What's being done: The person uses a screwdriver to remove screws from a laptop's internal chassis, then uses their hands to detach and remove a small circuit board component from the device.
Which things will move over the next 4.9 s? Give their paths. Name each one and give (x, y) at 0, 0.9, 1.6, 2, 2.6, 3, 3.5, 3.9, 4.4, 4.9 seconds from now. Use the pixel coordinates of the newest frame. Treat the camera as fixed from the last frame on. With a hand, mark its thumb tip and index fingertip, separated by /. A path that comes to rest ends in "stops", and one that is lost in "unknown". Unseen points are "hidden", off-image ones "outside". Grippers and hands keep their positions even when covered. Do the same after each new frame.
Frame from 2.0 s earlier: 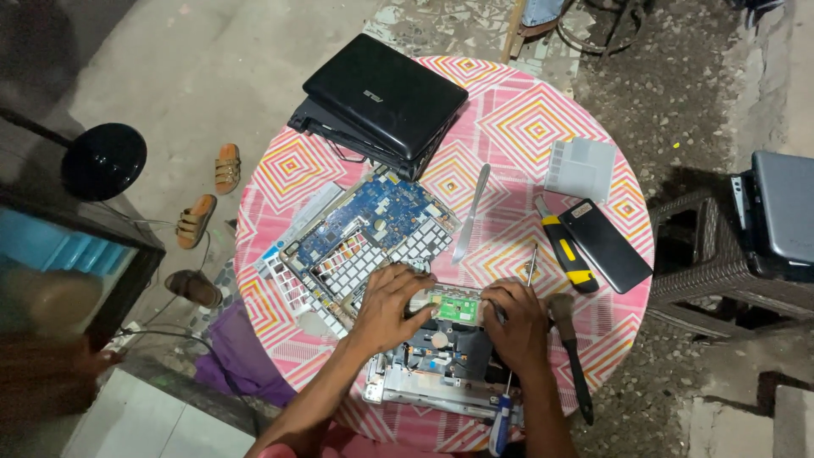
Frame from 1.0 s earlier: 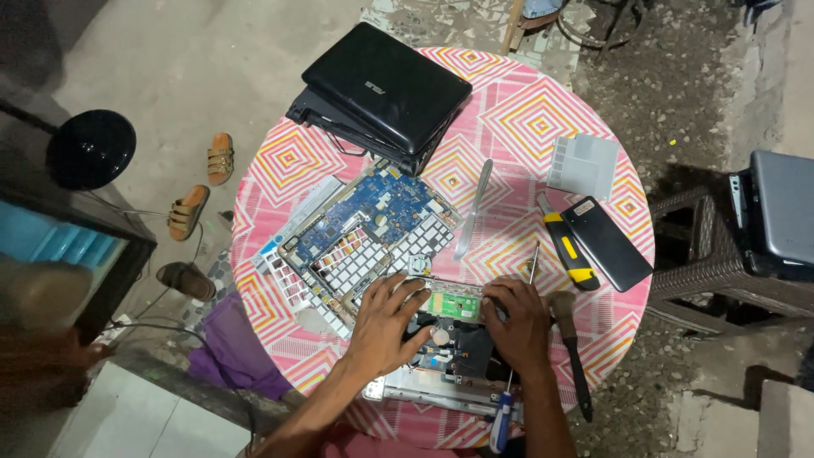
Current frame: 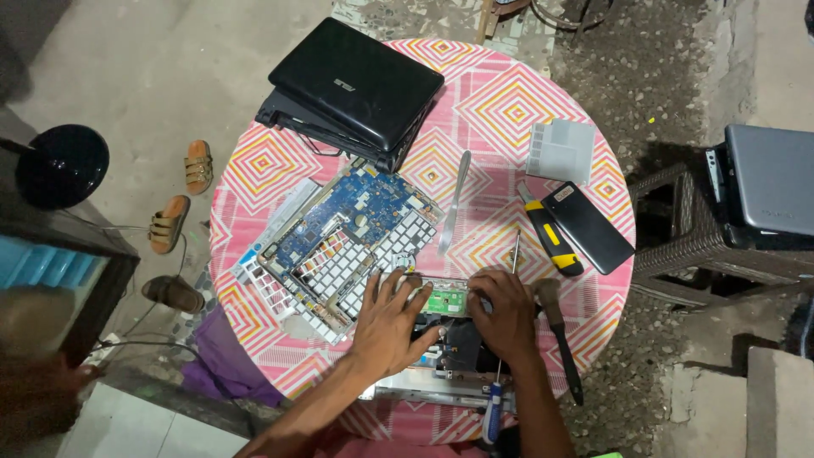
narrow dark circuit board strip with ribbon cable: hidden hidden hidden (434, 335) (431, 347) (431, 340) (431, 343) (448, 339) (447, 285) (441, 283)
tiny clear plastic packet: hidden (385, 336) (387, 317) (395, 328) (404, 318) (405, 319) (399, 317) (404, 314) hidden hidden
left hand: (441, 326)/(428, 287) (384, 333)/(382, 309) (382, 320)/(383, 306) (390, 330)/(396, 312) (399, 323)/(393, 343) (402, 323)/(397, 342) (396, 318)/(397, 337) (401, 319)/(402, 334) (435, 348)/(434, 327) (435, 330)/(426, 291)
right hand: (473, 293)/(470, 287) (461, 305)/(459, 299) (431, 354)/(431, 349) (439, 332)/(437, 333) (428, 351)/(431, 342) (422, 342)/(424, 329) (424, 345)/(429, 331) (450, 338)/(449, 328) (470, 294)/(468, 285) (466, 288)/(463, 281)

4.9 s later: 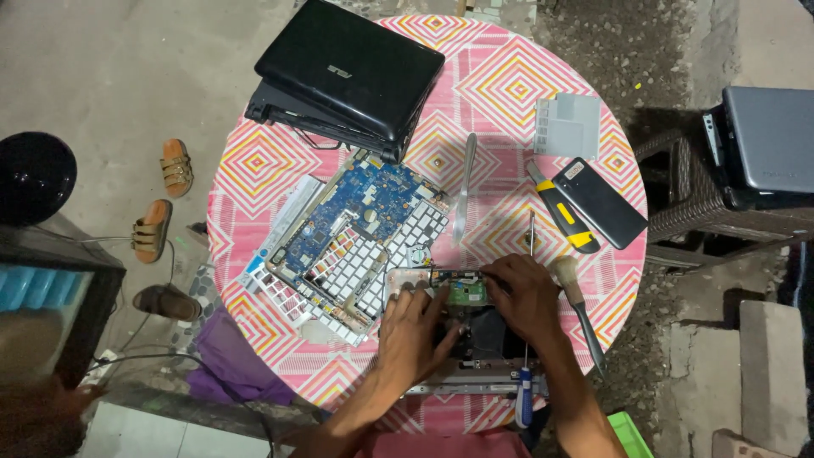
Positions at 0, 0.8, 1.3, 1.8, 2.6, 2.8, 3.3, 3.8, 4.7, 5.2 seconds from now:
right hand: (486, 278)/(482, 271) (486, 280)/(482, 273) (482, 279)/(480, 271) (486, 278)/(483, 271) (496, 280)/(490, 271) (496, 279)/(489, 272) (495, 280)/(490, 272) (495, 279)/(491, 269) (491, 281)/(487, 272) (517, 274)/(514, 268)

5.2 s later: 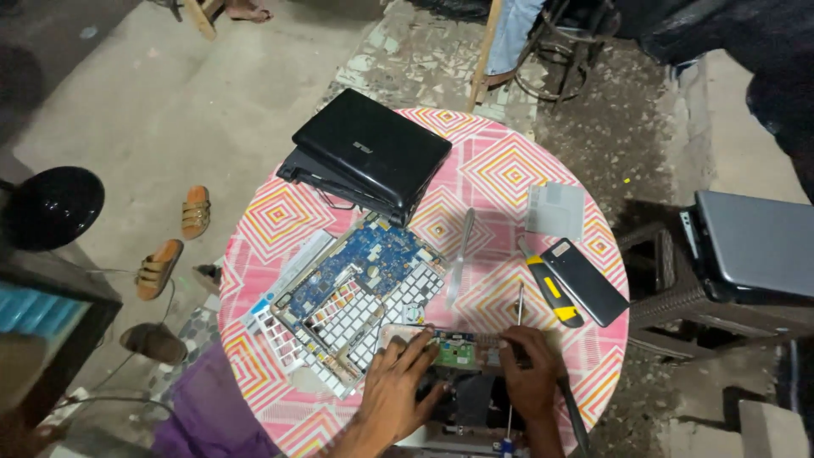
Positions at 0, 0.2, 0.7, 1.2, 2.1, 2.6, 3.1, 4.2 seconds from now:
long screwdriver with blue and white handle: (511, 407) (511, 407) (519, 400) (507, 391) (462, 387) (439, 390) (418, 394) (425, 408)
tiny clear plastic packet: hidden hidden (405, 360) (413, 338) (420, 316) (415, 321) (403, 334) (422, 354)
left hand: (445, 385)/(436, 346) (445, 385)/(437, 344) (400, 366)/(401, 348) (411, 337)/(418, 324) (421, 321)/(434, 314) (420, 319)/(419, 303) (404, 330)/(400, 336) (420, 358)/(418, 370)
right hand: (504, 343)/(502, 338) (538, 352)/(534, 347) (517, 389)/(522, 396) (508, 399)/(504, 416) (464, 401)/(462, 409) unknown

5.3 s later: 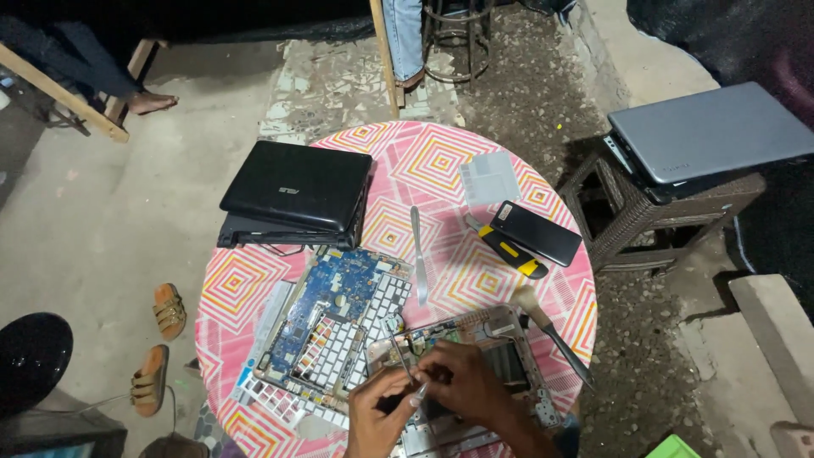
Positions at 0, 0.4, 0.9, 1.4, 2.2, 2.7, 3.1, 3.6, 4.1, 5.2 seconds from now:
long screwdriver with blue and white handle: (418, 397) (409, 396) (449, 407) (562, 364) (534, 356) (535, 351) (566, 335) (633, 348) (656, 324) (551, 287)
tiny clear plastic packet: (418, 396) (410, 395) (376, 371) (357, 364) (360, 378) (371, 386) (394, 378) (447, 398) hidden hidden
left hand: (419, 389)/(417, 368) (411, 388)/(406, 364) (376, 378)/(371, 371) (359, 362)/(362, 357) (364, 377)/(360, 362) (374, 380)/(370, 366) (394, 378)/(393, 365) (442, 398)/(423, 359) (463, 393)/(445, 336) (458, 379)/(437, 336)
right hand: (417, 374)/(422, 373) (418, 371)/(419, 374) (445, 400)/(446, 388) (545, 331)/(549, 314) (512, 353)/(491, 376) (493, 367)/(472, 364) (485, 357)/(473, 357) (561, 359)/(545, 360) (550, 335)/(540, 333) (485, 316)/(485, 313)

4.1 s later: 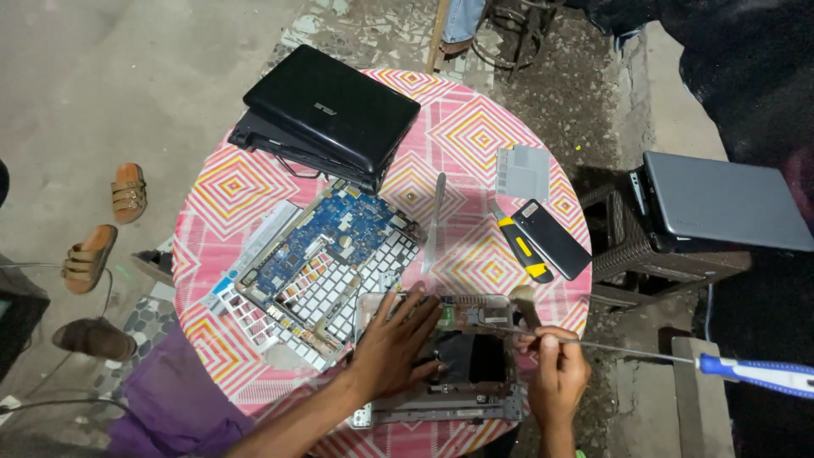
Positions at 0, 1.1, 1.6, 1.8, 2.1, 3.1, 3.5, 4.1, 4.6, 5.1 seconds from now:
long screwdriver with blue and white handle: (661, 356) (572, 291) (544, 274) (538, 267) (531, 267) (516, 257) (520, 255) (532, 275) (534, 273) (527, 266)
left hand: (445, 364)/(443, 305) (444, 349)/(435, 302) (443, 349)/(434, 302) (444, 348)/(434, 302) (443, 352)/(436, 307) (506, 293)/(497, 283) (502, 293)/(499, 279) (510, 293)/(504, 286) (508, 296)/(501, 283) (497, 295)/(489, 286)
right hand: (552, 335)/(539, 331) (494, 299)/(491, 295) (475, 290)/(487, 304) (470, 284)/(494, 308) (467, 284)/(487, 306) (489, 278)/(482, 291) (490, 277)/(489, 284) (558, 270)/(544, 252) (533, 273)/(547, 272) (514, 273)/(529, 281)

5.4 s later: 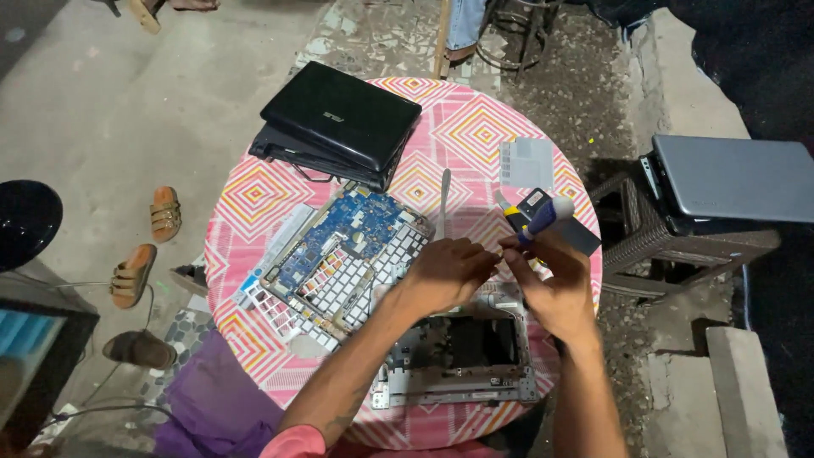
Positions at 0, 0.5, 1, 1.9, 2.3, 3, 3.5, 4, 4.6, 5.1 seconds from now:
long screwdriver with blue and white handle: (519, 240) (512, 246) (519, 251) (529, 240) (536, 246) (542, 254) (539, 258) (543, 246) (629, 264) (575, 275)
tiny clear plastic packet: hidden hidden hidden hidden hidden hidden hidden hidden (450, 332) (430, 314)
left hand: (491, 273)/(484, 273) (487, 275)/(477, 277) (450, 303)/(451, 285) (426, 330)/(431, 297) (434, 325)/(431, 293) (434, 328)/(434, 297) (433, 328)/(433, 295) (435, 331)/(431, 298) (447, 333)/(444, 303) (426, 316)/(426, 319)
right hand: (502, 248)/(506, 251) (495, 252)/(503, 252) (501, 248)/(513, 259) (510, 257)/(510, 255) (508, 260)/(509, 257) (501, 270)/(519, 284) (492, 273)/(509, 288) (494, 267)/(491, 257) (558, 281)/(553, 268) (537, 286)/(532, 276)

